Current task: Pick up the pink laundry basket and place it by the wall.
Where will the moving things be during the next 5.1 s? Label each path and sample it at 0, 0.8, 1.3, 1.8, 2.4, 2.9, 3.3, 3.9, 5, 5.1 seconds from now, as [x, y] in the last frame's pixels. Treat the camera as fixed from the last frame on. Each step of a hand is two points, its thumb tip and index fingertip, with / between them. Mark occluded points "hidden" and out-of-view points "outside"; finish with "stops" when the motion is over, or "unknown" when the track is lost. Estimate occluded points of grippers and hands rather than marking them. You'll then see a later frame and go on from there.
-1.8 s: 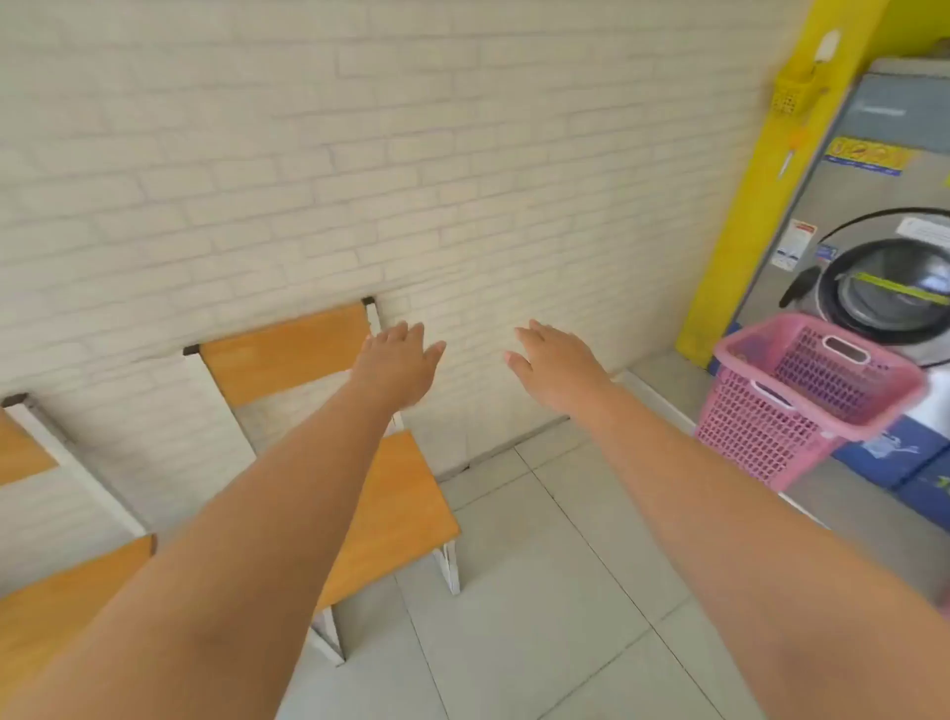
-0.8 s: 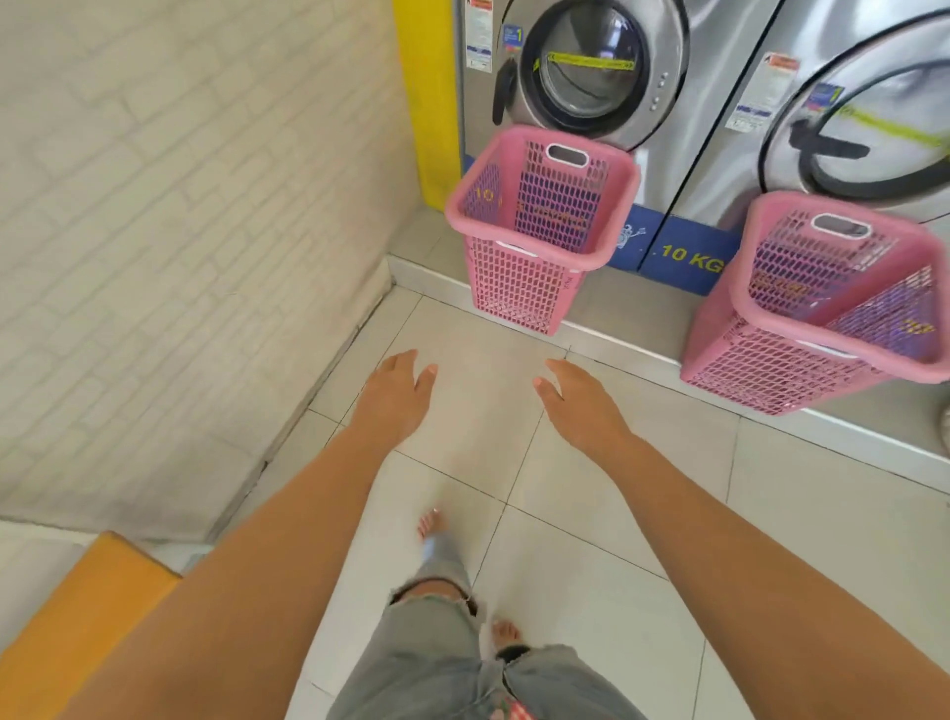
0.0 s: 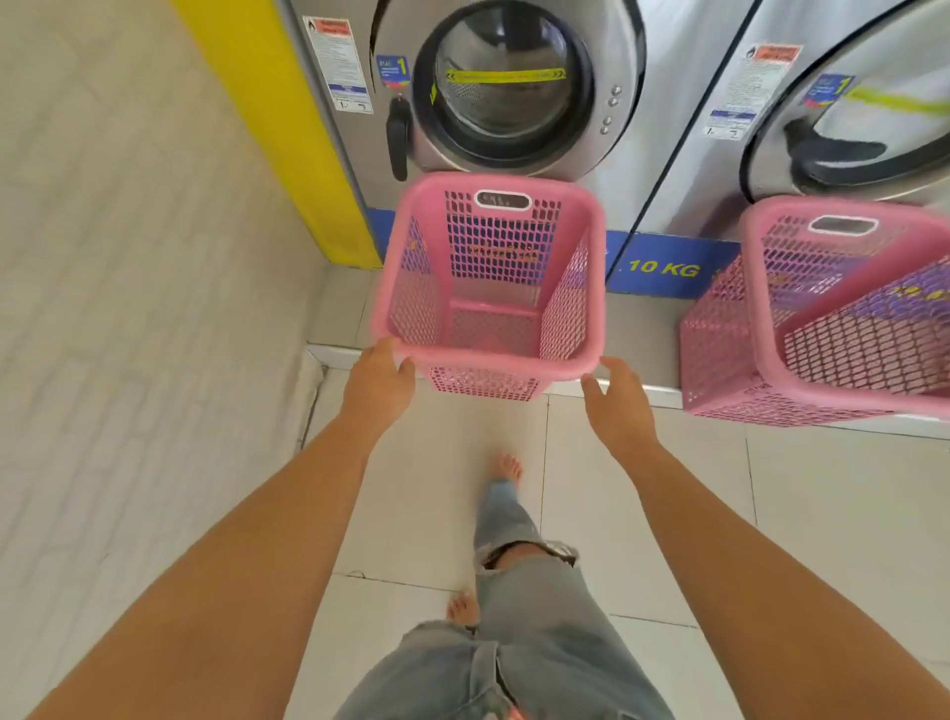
pink square laundry basket: [493, 290] [494, 298] [492, 302] [489, 305] [449, 344] [355, 503] outside outside [244, 716] [244, 716]
left hand: [407, 360]/[398, 343] [414, 258]/[403, 248] [408, 266]/[411, 238] [396, 263]/[402, 232] [327, 360]/[316, 319] [220, 643]/[181, 602] outside outside outside outside
right hand: [588, 378]/[603, 362] [579, 285]/[600, 261] [582, 292]/[585, 251] [590, 298]/[589, 253] [561, 300]/[545, 253] [442, 404]/[402, 365] [340, 581]/[283, 556] [283, 630]/[225, 629] [276, 600]/[235, 600] [275, 599]/[235, 600]

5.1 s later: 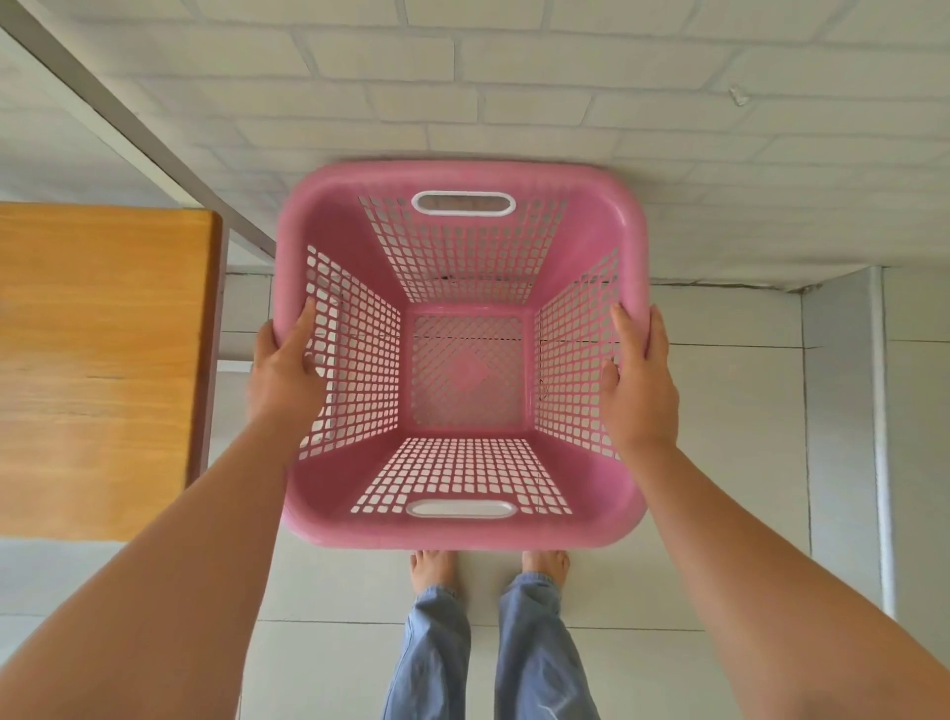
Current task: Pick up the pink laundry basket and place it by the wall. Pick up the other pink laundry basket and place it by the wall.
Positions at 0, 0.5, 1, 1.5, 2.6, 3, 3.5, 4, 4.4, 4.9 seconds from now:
pink square laundry basket: [466, 359] [540, 406] stops
left hand: [304, 357]/[305, 302] [365, 368]/[335, 315] [532, 564]/[503, 451] outside outside outside outside outside outside outside
right hand: [615, 366]/[615, 310] [624, 421]/[655, 361] outside outside outside outside outside outside outside outside

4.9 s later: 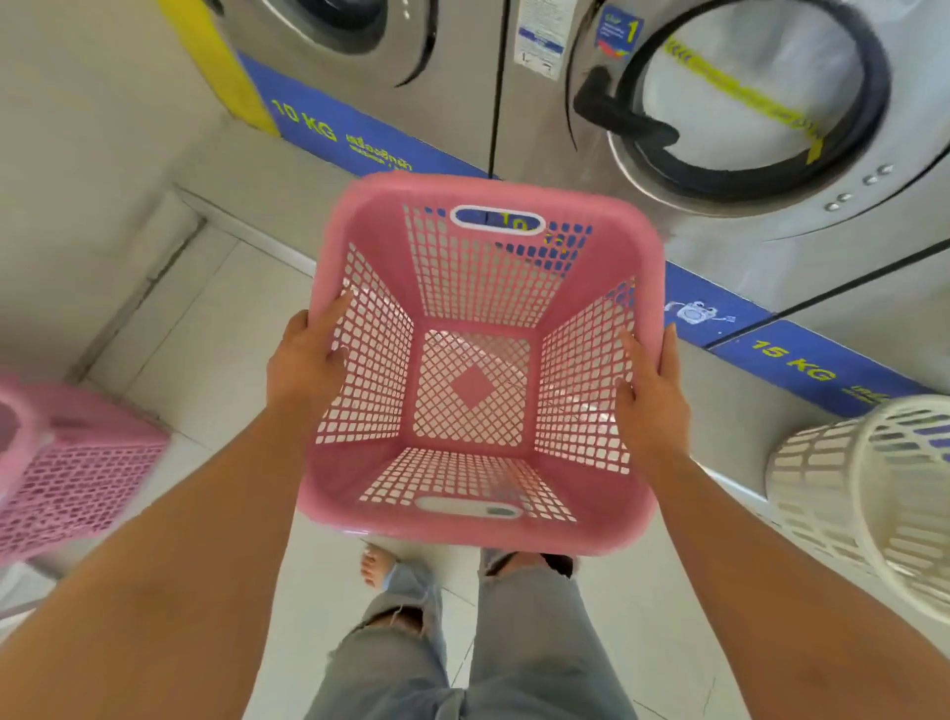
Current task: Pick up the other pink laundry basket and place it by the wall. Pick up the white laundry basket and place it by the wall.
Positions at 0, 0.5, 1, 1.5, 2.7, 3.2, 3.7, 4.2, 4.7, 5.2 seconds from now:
pink square laundry basket: [481, 368] [124, 438] outside outside outside outside outside stops
left hand: [333, 349]/[342, 292] outside outside outside outside outside outside outside outside [250, 587]/[276, 543]
right hand: [627, 388]/[625, 336] [287, 373]/[246, 321] outside outside outside outside outside outside [43, 561]/[113, 521] outside

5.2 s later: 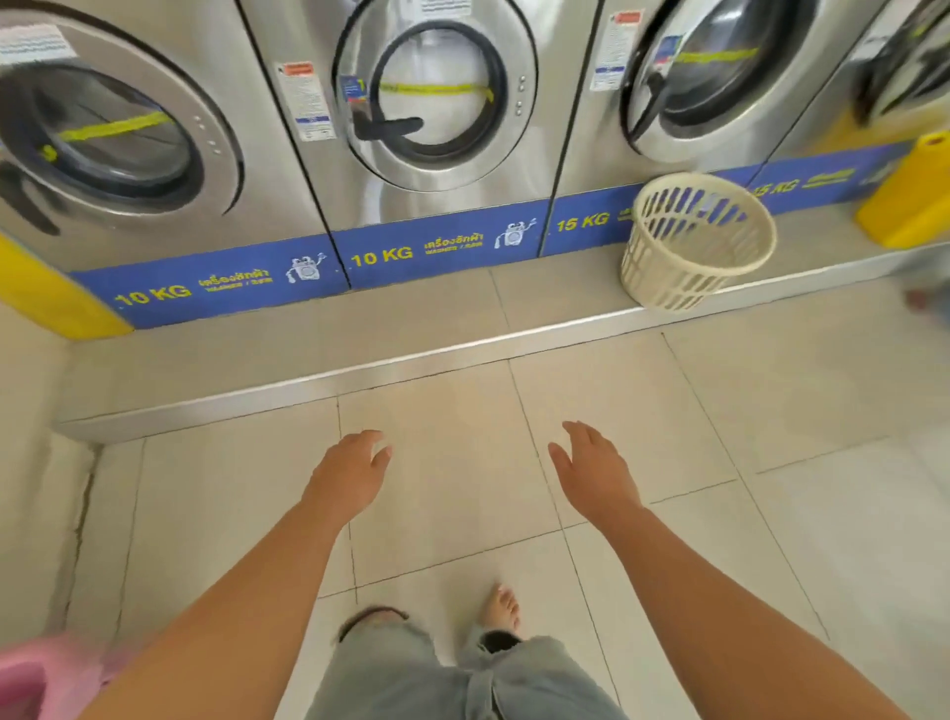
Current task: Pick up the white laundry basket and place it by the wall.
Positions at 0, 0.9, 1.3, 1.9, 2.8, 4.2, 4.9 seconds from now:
white round laundry basket: [693, 242] [693, 242] [693, 242] [693, 242] [680, 263] [526, 374] [315, 433]
left hand: [386, 446]/[380, 433] [631, 237]/[620, 236] [658, 205]/[643, 205] [685, 210]/[668, 212] [648, 239]/[642, 223] [499, 435]/[465, 404] [240, 548]/[193, 531]
right hand: [556, 443]/[568, 424] [767, 267]/[773, 270] [789, 217]/[792, 220] [783, 204]/[784, 199] [763, 217]/[751, 203] [583, 266]/[553, 251] [330, 302]/[290, 297]

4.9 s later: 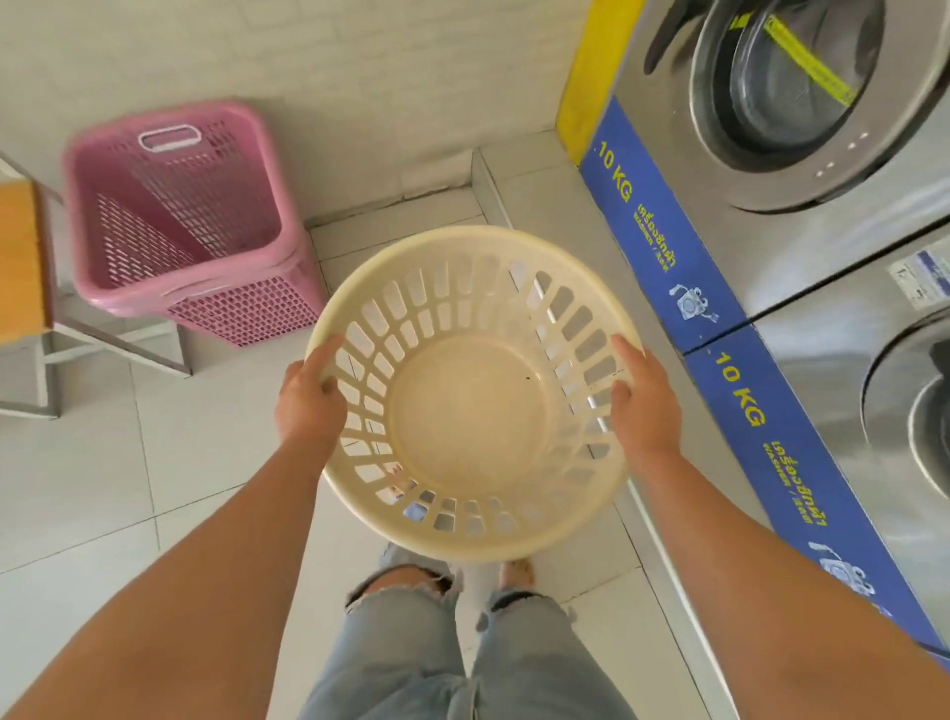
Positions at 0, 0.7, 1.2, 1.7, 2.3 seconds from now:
white round laundry basket: [472, 396] [397, 197] [403, 161] [403, 194] [397, 211]
left hand: [319, 385]/[334, 335] [263, 182]/[275, 140] [304, 148]/[309, 119] [327, 194]/[329, 173] [333, 221]/[327, 196]
right hand: [626, 387]/[618, 338] [515, 161]/[505, 130] [494, 122]/[485, 107] [472, 161]/[463, 150] [456, 188]/[450, 173]

